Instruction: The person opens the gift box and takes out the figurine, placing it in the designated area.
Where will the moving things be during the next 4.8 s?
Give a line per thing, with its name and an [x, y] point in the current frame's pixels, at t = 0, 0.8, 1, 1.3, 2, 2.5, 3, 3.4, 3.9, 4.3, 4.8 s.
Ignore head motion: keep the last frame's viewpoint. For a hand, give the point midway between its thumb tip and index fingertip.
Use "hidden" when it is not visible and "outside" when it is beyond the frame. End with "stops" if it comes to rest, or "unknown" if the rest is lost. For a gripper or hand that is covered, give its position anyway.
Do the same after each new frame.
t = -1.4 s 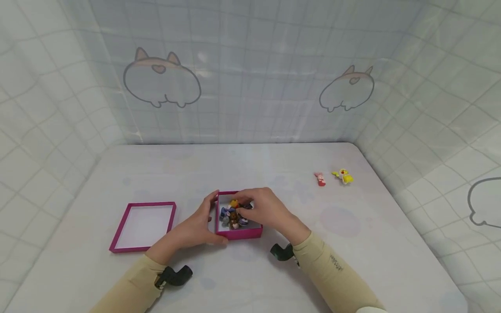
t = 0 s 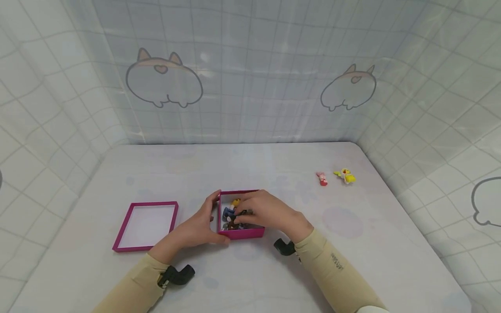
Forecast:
black and purple Kuromi figurine: hidden [240, 209] [239, 205] [241, 193] [246, 185] [247, 183] [272, 176] [291, 175] [298, 175] stops
right hand: [229, 223] [230, 215] [230, 207] [232, 195] [236, 188] [237, 188] [262, 178] [282, 177] [291, 176] [296, 176] [295, 178]

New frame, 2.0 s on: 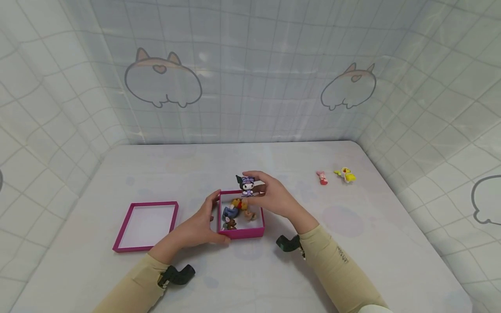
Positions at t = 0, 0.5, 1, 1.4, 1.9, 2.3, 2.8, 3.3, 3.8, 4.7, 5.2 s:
black and purple Kuromi figurine: [247, 185] [247, 184] [272, 176] [291, 175] [298, 175] [302, 175] [301, 177] stops
right hand: [237, 188] [237, 188] [263, 178] [283, 176] [291, 176] [296, 176] [296, 177] [296, 179] [299, 177] [288, 171] [273, 181]

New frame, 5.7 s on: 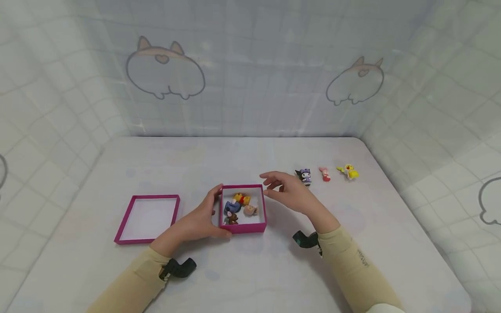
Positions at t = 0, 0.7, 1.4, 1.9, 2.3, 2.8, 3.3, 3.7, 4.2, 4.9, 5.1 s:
blue Eeyore figurine: [232, 207] [232, 207] [232, 207] [231, 204] [230, 205] [232, 204] [234, 193] [233, 192] [236, 187] [243, 184] [249, 180]
right hand: [255, 186] [234, 190] [223, 207] [220, 209] [220, 210] [220, 209] [224, 197] [222, 198] [225, 189] [232, 185] [238, 182]

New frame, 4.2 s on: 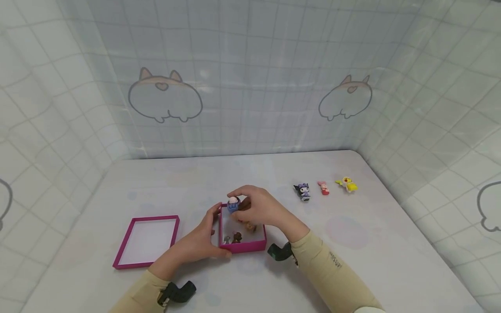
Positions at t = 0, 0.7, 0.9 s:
blue Eeyore figurine: [233, 204] [240, 201] [246, 197]
right hand: [223, 207] [230, 203] [236, 199]

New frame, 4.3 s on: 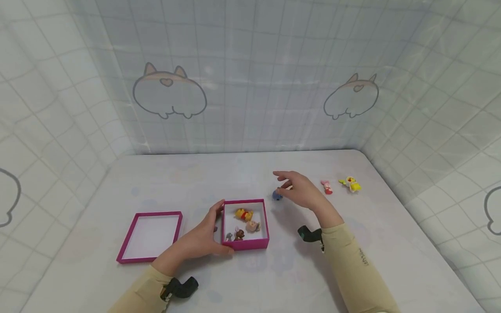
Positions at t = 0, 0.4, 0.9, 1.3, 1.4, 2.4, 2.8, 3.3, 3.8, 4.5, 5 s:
Winnie the Pooh figurine: [243, 214] [243, 214] [243, 214] [242, 214] [242, 214] [239, 215] [237, 217] [238, 220] [235, 221] [236, 220] [238, 215]
right hand: [268, 183] [252, 196] [240, 208] [235, 216] [234, 217] [235, 221] [229, 222] [229, 225] [227, 226] [229, 226] [227, 220]

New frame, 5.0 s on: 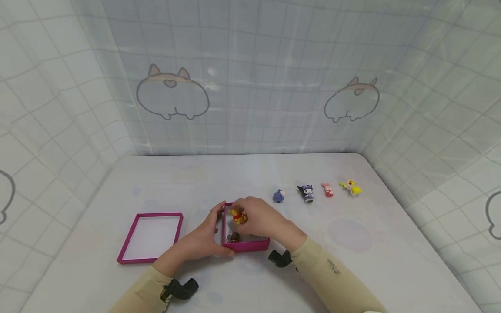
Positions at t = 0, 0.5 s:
Winnie the Pooh figurine: [239, 216] [248, 212]
right hand: [227, 221] [236, 214]

